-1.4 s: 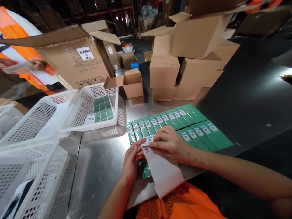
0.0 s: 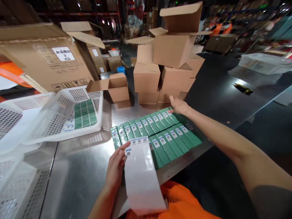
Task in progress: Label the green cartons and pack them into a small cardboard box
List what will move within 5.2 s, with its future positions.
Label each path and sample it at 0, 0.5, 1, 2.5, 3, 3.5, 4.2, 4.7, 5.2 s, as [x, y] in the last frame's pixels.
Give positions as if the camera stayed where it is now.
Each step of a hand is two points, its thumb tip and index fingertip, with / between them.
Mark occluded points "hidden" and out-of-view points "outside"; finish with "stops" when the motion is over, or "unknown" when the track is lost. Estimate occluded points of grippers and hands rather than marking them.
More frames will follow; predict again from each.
white label sheet: [142, 175] [147, 174] [144, 166] [83, 120] stops
bunch of green cartons: [186, 136] [186, 136] [186, 136] [186, 136] [186, 136] [192, 135] [188, 137] stops
bunch of green cartons: [132, 169] [132, 169] [132, 169] [132, 169] [132, 169] [137, 163] [131, 162] stops
row of green cartons: [144, 127] [144, 127] [144, 127] [144, 127] [144, 127] [155, 125] [151, 125] stops
small QR label: [128, 152] [130, 151] [170, 105] [176, 111] [176, 111] [176, 111] [176, 111] hidden hidden
left hand: [124, 148]/[129, 143] [121, 148]/[131, 143] [122, 147]/[129, 142] [56, 108]/[45, 104] [78, 129]/[69, 124] [114, 139]/[115, 132] [156, 135]/[147, 123] [151, 120]/[144, 112] [157, 131]/[154, 120]
right hand: [169, 112]/[169, 102] [130, 153]/[129, 149] [169, 105]/[169, 102] [178, 107]/[178, 109] [188, 108]/[182, 106] unknown

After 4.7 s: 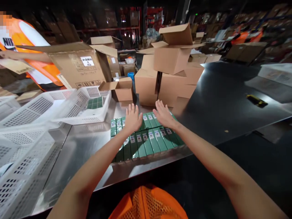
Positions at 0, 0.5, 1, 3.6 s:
bunch of green cartons: [171, 138] [171, 138] [171, 138] [179, 129]
left hand: [143, 117]/[139, 109] [149, 129]/[148, 119] [149, 125]/[148, 116] [104, 144]/[103, 149]
right hand: [152, 112]/[154, 105] [149, 121]/[148, 114] [152, 114]/[150, 108] [184, 136]/[181, 117]

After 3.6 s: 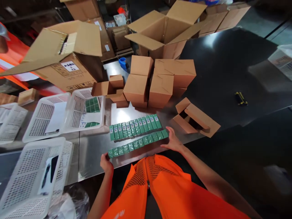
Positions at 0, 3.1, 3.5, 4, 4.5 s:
bunch of green cartons: [158, 136] [188, 126] [192, 127] stops
bunch of green cartons: [139, 144] [141, 142] [141, 142] [133, 146] [145, 139]
left hand: [107, 149]/[107, 150] [122, 134]/[121, 130] [105, 149]/[109, 149] [106, 143]/[112, 146] [105, 148]/[111, 146]
right hand: [160, 143]/[162, 128] [185, 127]/[190, 119] [159, 129]/[164, 124] [133, 154]/[128, 139] [144, 148]/[146, 132]

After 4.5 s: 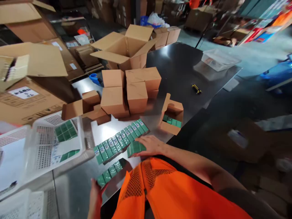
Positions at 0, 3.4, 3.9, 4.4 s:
small cardboard box: [172, 118] [172, 118] [173, 120] [166, 125]
bunch of green cartons: [172, 122] hidden [168, 117] [164, 121]
bunch of green cartons: [136, 148] hidden [172, 122] [161, 131]
bunch of green cartons: [109, 173] [175, 117] [178, 124] [166, 136]
left hand: [93, 178]/[100, 173] [112, 172]/[121, 169] [129, 150]/[129, 150] [152, 129]/[154, 132]
right hand: [137, 157]/[135, 140] [171, 110]/[174, 105] [188, 105]/[181, 109] [177, 127]/[176, 126]

